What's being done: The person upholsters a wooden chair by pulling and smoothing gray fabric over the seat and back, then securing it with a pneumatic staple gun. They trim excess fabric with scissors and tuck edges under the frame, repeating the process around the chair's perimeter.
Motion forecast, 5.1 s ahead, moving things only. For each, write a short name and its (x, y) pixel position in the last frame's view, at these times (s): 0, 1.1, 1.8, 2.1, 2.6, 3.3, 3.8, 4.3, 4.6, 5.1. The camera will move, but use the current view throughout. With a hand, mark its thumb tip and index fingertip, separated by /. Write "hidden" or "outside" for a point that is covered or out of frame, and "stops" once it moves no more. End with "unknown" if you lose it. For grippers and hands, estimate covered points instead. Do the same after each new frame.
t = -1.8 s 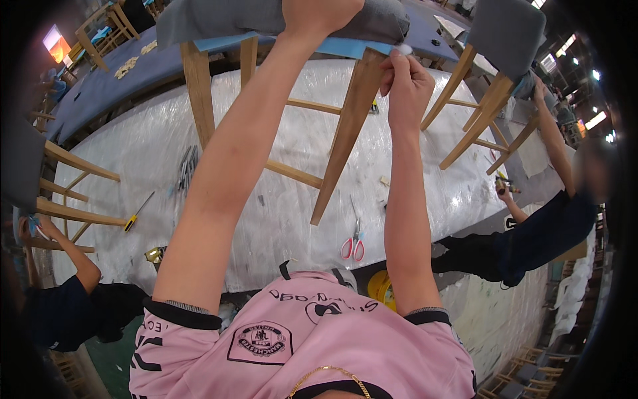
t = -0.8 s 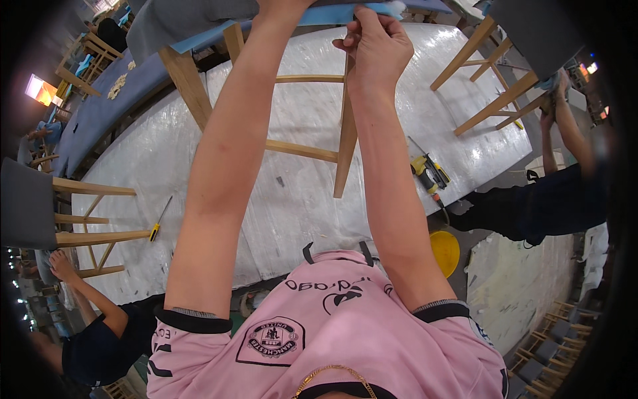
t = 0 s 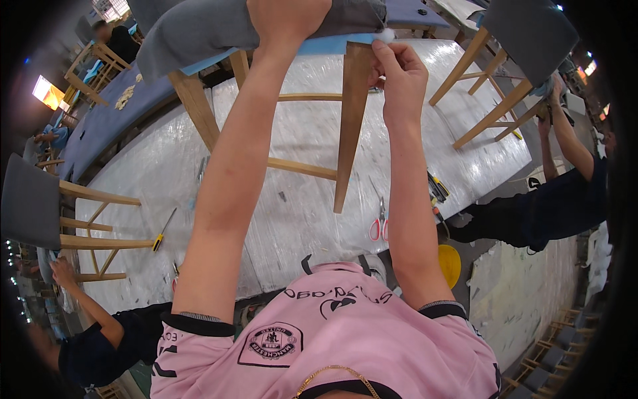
wooden chair with gray fabric cover: (249, 22) (280, 70) (288, 82) (299, 85) (284, 76) (289, 69) (353, 62) (279, 56) (298, 67) (312, 66)
left hand: outside (268, 126)/(272, 111) (319, 187)/(317, 185) (328, 201)/(331, 198) (306, 224)/(291, 221) (375, 163)/(290, 177) (388, 198)/(307, 185) (179, 162)/(156, 153) (157, 159)/(146, 139) (225, 70)/(202, 56)
right hand: (377, 41)/(377, 51) (371, 133)/(383, 157) (362, 171)/(368, 196) (358, 184)/(360, 201) (354, 135)/(344, 149) (356, 42)/(342, 42) (416, 71)/(403, 63) (382, 92)/(363, 85) (393, 134)/(378, 120) (376, 134)/(362, 111)

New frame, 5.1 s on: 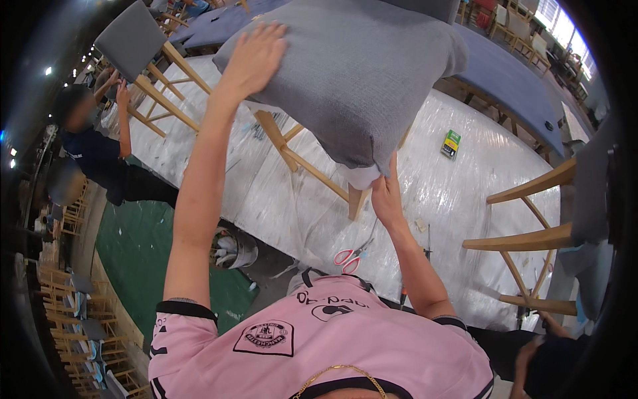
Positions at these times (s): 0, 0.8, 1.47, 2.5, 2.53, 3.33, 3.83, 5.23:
wooden chair with gray fabric cover: (354, 75) (337, 81) (348, 72) (351, 103) (349, 104) (347, 130) (329, 114) (325, 90)
left hand: (277, 43)/(278, 26) (424, 132)/(424, 98) (324, 53)/(305, 33) (355, 166)/(369, 182) (357, 164)/(371, 181) (361, 172)/(366, 187) (353, 186)/(339, 165) (400, 168)/(387, 126)
right hand: (377, 167)/(385, 142) (413, 161)/(409, 155) (402, 154)/(381, 186) (403, 161)/(387, 184) (404, 161)/(388, 184) (397, 161)/(378, 201) (382, 175)/(365, 209) (409, 53)/(400, 38)

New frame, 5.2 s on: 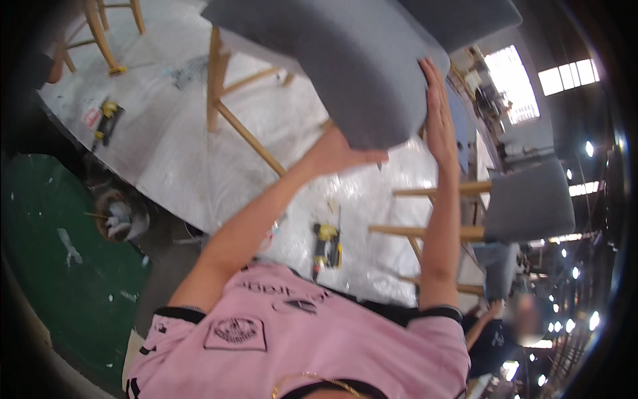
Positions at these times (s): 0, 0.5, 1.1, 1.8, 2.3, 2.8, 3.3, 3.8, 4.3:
wooden chair with gray fabric cover: (359, 65) (362, 58) (387, 80) (382, 96) (380, 99) (369, 119) (375, 88) (385, 92) (384, 52)
tuft of white padding: hidden hidden hidden hidden hidden (369, 171) (369, 171) (369, 171) (325, 145)
left hand: (385, 159)/(372, 116) (383, 154)/(369, 119) (408, 96)/(416, 64) (406, 122)/(426, 67) (433, 128)/(445, 86) (406, 109)/(438, 80) (412, 124)/(436, 101) (393, 132)/(419, 104) (360, 110)/(380, 76)
right hand: (444, 77)/(430, 56) (428, 106)/(420, 92) (368, 135)/(338, 109) (371, 134)/(326, 120) (386, 142)/(367, 137) (378, 148)/(351, 164) (369, 149)/(345, 168) (356, 155)/(336, 175) (325, 138)/(311, 148)

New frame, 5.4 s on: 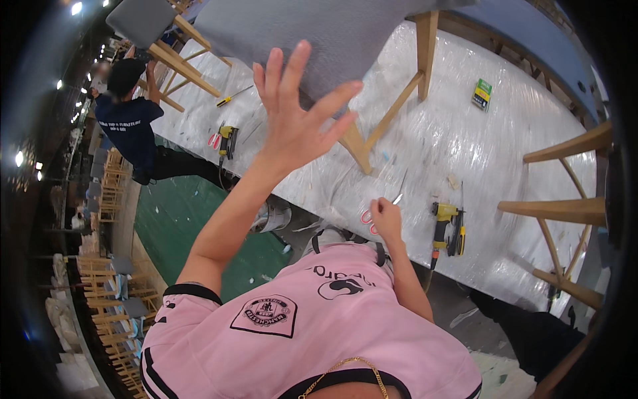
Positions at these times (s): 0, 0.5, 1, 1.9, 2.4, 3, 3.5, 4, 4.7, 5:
wooden chair with gray fabric cover: (319, 30) (321, 20) (337, 19) (325, 34) (330, 27) (316, 44) (315, 38) (321, 42) (341, 15) (338, 12)
yellow-handled screwdriver: (463, 228) (463, 228) (463, 228) (463, 228) (459, 233) (458, 225) (411, 126) (387, 110) (379, 83) (380, 65)
tuft of white padding: hidden (375, 109) (335, 100) (348, 93) (348, 93) (348, 93) (348, 93) hidden hidden hidden
left hand: (348, 110)/(346, 81) (335, 79)/(328, 75) (331, 91)/(327, 83) (341, 87)/(328, 74) (346, 98)/(330, 64) (337, 95)/(329, 86) (334, 96)/(328, 88) (338, 110)/(337, 101) (332, 65)/(313, 40) (330, 64)/(307, 34)
right hand: (374, 201)/(376, 201) (375, 113)/(372, 99) (334, 94)/(333, 89) (456, 231)/(463, 231) (458, 235)/(460, 237) (457, 230)/(451, 228) (406, 145)/(406, 154) (380, 123)/(383, 124) (375, 94)/(381, 93) (377, 80)/(386, 77)

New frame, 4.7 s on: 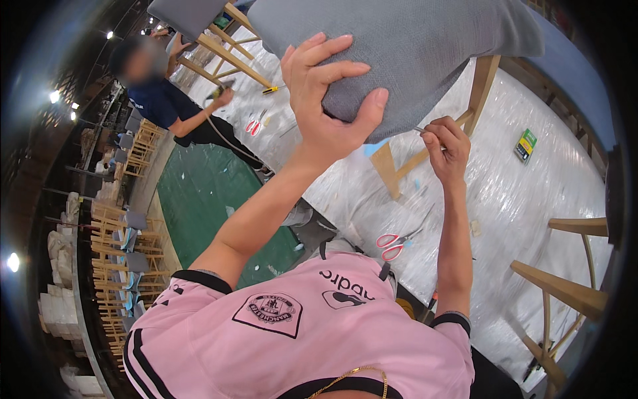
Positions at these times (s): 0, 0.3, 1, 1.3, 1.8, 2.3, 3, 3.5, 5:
wooden chair with gray fabric cover: (399, 45) (395, 40) (400, 43) (398, 51) (404, 60) (402, 57) (398, 62) (372, 33) (358, 32)
yellow-handled screwdriver: (423, 131) (434, 118) (430, 127) (429, 130) (426, 135) (424, 139) (405, 181) (384, 221) (384, 221)
left hand: (378, 98)/(362, 69) (376, 96)/(357, 61) (373, 90)/(367, 58) (375, 89)/(372, 61) (375, 102)/(354, 48) (381, 101)/(359, 47) (453, 18)/outside (357, 135)/(367, 155) (447, 88)/(441, 21)
right hand: (417, 131)/(424, 131) (423, 119)/(433, 116) (436, 110)/(454, 104) (432, 111)/(447, 107) (421, 134)/(429, 135) (420, 133)/(426, 137) (448, 168)/(442, 166) (402, 125)/(380, 162) (407, 147)/(400, 148)

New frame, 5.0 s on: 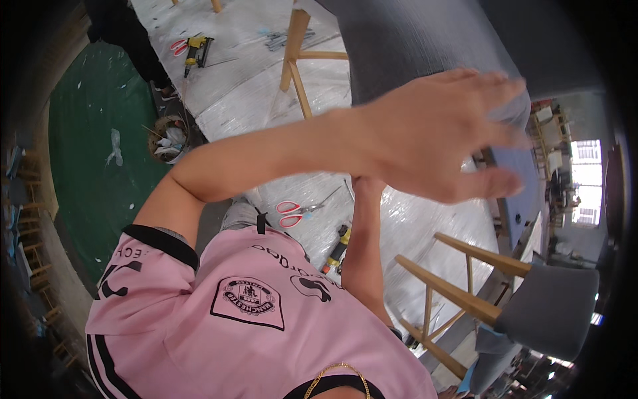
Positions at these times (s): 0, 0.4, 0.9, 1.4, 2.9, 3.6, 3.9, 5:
wooden chair with gray fabric cover: (429, 45) (433, 49) (440, 61) (427, 51) (419, 95) (405, 83) (385, 54) (422, 56)
left hand: (511, 180)/(514, 122) (498, 213)/(540, 162) (410, 150)/(405, 118) (414, 151)/(410, 128) (387, 135)/(377, 121) (364, 127)/(358, 116) (320, 95)/(329, 91) (368, 128)/(363, 95)
right hand: (377, 143)/(366, 139) (398, 153)/(368, 166) (380, 156)/(365, 171) (435, 62)/(450, 48) (384, 146)/(353, 165) (378, 148)/(347, 167) (360, 139)/(330, 155) (362, 214)/(367, 218)

